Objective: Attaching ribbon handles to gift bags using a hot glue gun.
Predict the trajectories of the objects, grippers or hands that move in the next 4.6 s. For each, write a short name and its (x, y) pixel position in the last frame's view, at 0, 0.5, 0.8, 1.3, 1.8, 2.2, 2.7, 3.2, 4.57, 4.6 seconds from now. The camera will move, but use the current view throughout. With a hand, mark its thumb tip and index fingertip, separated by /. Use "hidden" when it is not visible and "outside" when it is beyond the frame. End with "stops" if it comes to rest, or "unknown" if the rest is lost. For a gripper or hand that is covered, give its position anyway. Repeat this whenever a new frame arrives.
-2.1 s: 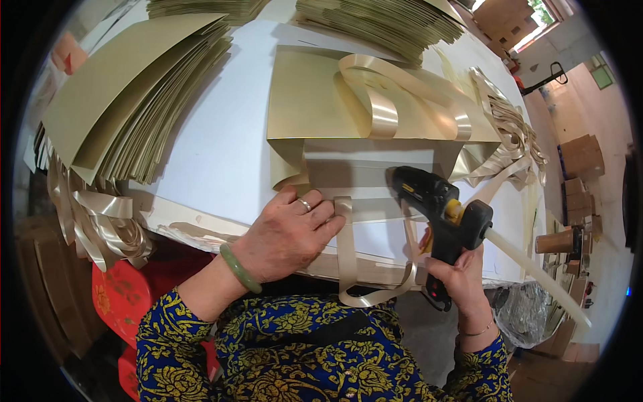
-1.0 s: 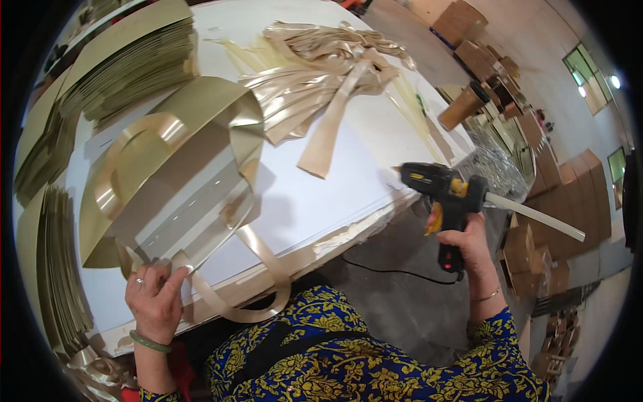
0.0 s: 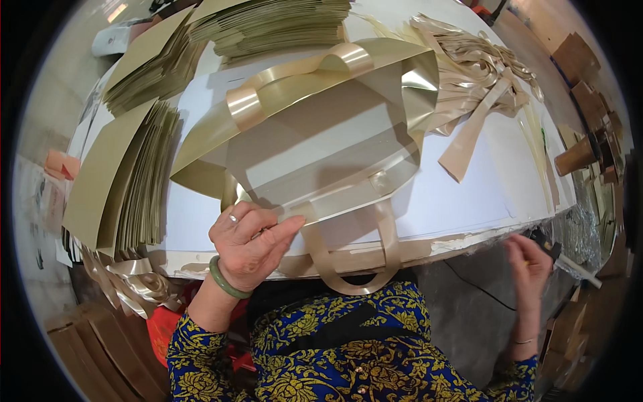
gold gift bag with ribbon handles: (311, 131) (305, 132) (306, 137) (304, 139) (305, 134) (304, 127) stops
left hand: (285, 230)/(301, 217) (283, 241)/(297, 221) (287, 244)/(303, 227) (289, 246)/(302, 228) (279, 239)/(286, 222) (272, 195)/(266, 175) (273, 198)/(275, 191) (272, 214)/(286, 188) (298, 225)/(294, 181) (299, 227)/(294, 182)
right hand: (511, 247)/(510, 237) (308, 223)/(305, 218) (310, 223)/(310, 216) (366, 256)/(356, 227) (407, 175)/(382, 147) (384, 173)/(378, 137) (320, 156)/(319, 138) (309, 147)/(304, 132) (336, 210)/(338, 165) (344, 208)/(349, 162)

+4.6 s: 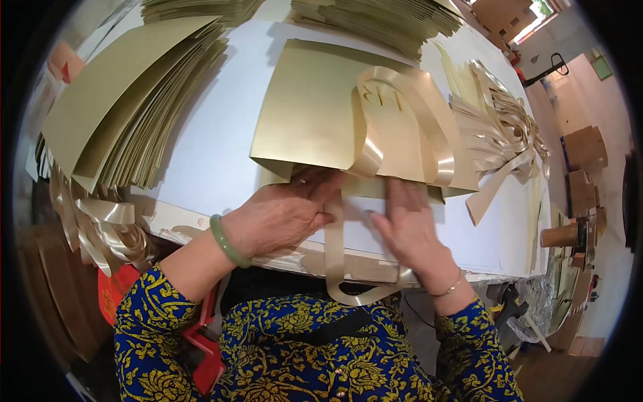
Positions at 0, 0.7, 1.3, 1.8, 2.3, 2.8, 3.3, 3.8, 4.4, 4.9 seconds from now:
gold gift bag with ribbon handles: (359, 121) (359, 123) (362, 126) (363, 122) (360, 116) (361, 115) (366, 114) (369, 120) (391, 112) (74, 67)
left hand: (326, 220)/(336, 172) (321, 214)/(341, 166) (320, 207)/(341, 157) (283, 217)/(273, 205) (275, 168)/(266, 176) (271, 173)/(265, 180) (271, 169)/(261, 180) (242, 141)/(243, 157) (281, 203)/(288, 175) unknown
right hand: (371, 215)/(395, 172) (405, 218)/(421, 178) (390, 206)/(408, 172) (394, 205)/(408, 167) (310, 207)/(325, 156) (373, 204)/(393, 165) (397, 198)/(415, 165) (504, 193)/(501, 179) (460, 225)/(463, 199) (317, 191)/(322, 173)

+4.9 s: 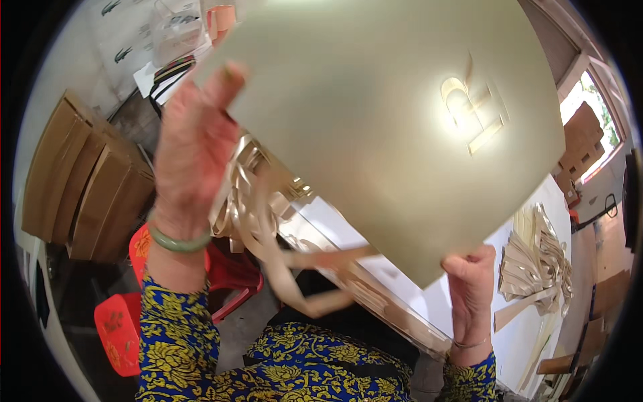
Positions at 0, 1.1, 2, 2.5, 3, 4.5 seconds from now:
gold gift bag: (503, 122) (503, 122) (501, 118) (479, 206) (454, 246) (444, 244)
left hand: (220, 65)/(236, 41) (197, 102)/(198, 77) (355, 236)/(368, 216) (349, 230)/(363, 213) (345, 230)/(360, 213) (401, 250)/(403, 237)
right hand: (445, 261)/(447, 253) (465, 164)/(463, 163) (523, 151)/(523, 147) (471, 288)/(478, 274) (444, 321)/(449, 307) (472, 278)/(475, 270)

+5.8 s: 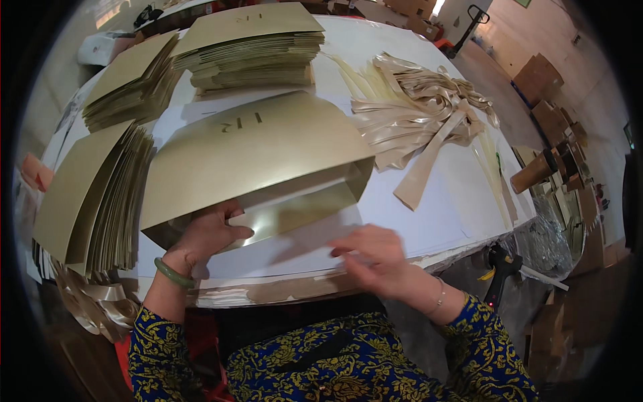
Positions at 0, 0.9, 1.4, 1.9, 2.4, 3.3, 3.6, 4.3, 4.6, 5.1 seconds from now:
champagne satin ribbon strip: hidden (420, 172) (421, 172) (421, 172) (420, 178) (377, 260) (330, 270) (330, 229) (337, 220) (366, 250)
left hand: (248, 236)/(237, 221) (251, 238)/(239, 216) (252, 237)/(236, 218) (304, 221)/(309, 209) (386, 221)/(381, 221) (284, 311)/(281, 317) (214, 308)/(215, 316) (264, 285)/(260, 273) (250, 237)/(241, 212) (253, 237)/(245, 216)
right hand: (350, 252)/(338, 233) (407, 194)/(406, 195) (407, 191)/(406, 195) (409, 192)/(410, 196) (394, 212)/(392, 201) (495, 169)/(489, 159) (492, 176)/(488, 167) (286, 285)/(267, 277) (308, 271)/(305, 276) (295, 266)/(291, 269)

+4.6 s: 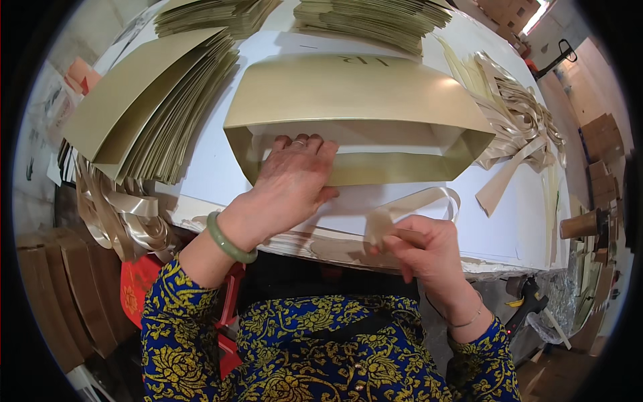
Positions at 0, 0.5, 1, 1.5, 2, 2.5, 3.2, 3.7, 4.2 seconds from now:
gold gift bag: (354, 116) (351, 114) (368, 99) (370, 106) (374, 112) (373, 116) (362, 119) (362, 116) (365, 112)
champagne satin ribbon strip: (434, 196) (450, 236) (435, 255) (427, 254) (425, 252) (424, 249) (381, 275) (380, 275) (399, 264)
left hand: (331, 184)/(333, 154) (331, 185)/(325, 160) (359, 144)/(347, 154) (361, 147)/(349, 157) (366, 153)/(352, 160) (362, 162)/(346, 168) (354, 165)/(342, 167) (344, 162)/(338, 149) (334, 162)/(335, 151)
right hand: (386, 238)/(381, 243) (376, 229)/(368, 231) (362, 196)/(356, 201) (361, 187)/(354, 195) (358, 181)/(351, 188) (360, 183)/(354, 199) (360, 195)/(350, 200) (353, 199)/(342, 201) (392, 196)/(378, 197)

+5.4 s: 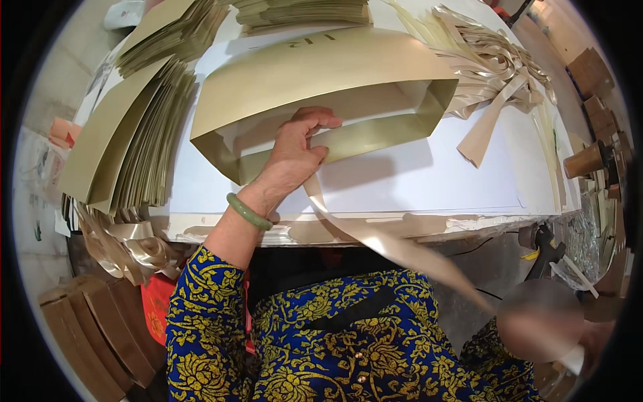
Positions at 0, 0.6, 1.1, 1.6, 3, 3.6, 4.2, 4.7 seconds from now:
champagne satin ribbon strip: (402, 251) (425, 284) (422, 279) (425, 296) (379, 275) (376, 264) (375, 259) (379, 267)
left hand: (320, 151)/(339, 126) (312, 148)/(334, 124) (313, 145)/(334, 124) (313, 147)/(335, 129) (370, 150)/(361, 122) (371, 125)/(361, 135) (383, 134)/(376, 139) (373, 128)/(367, 128)

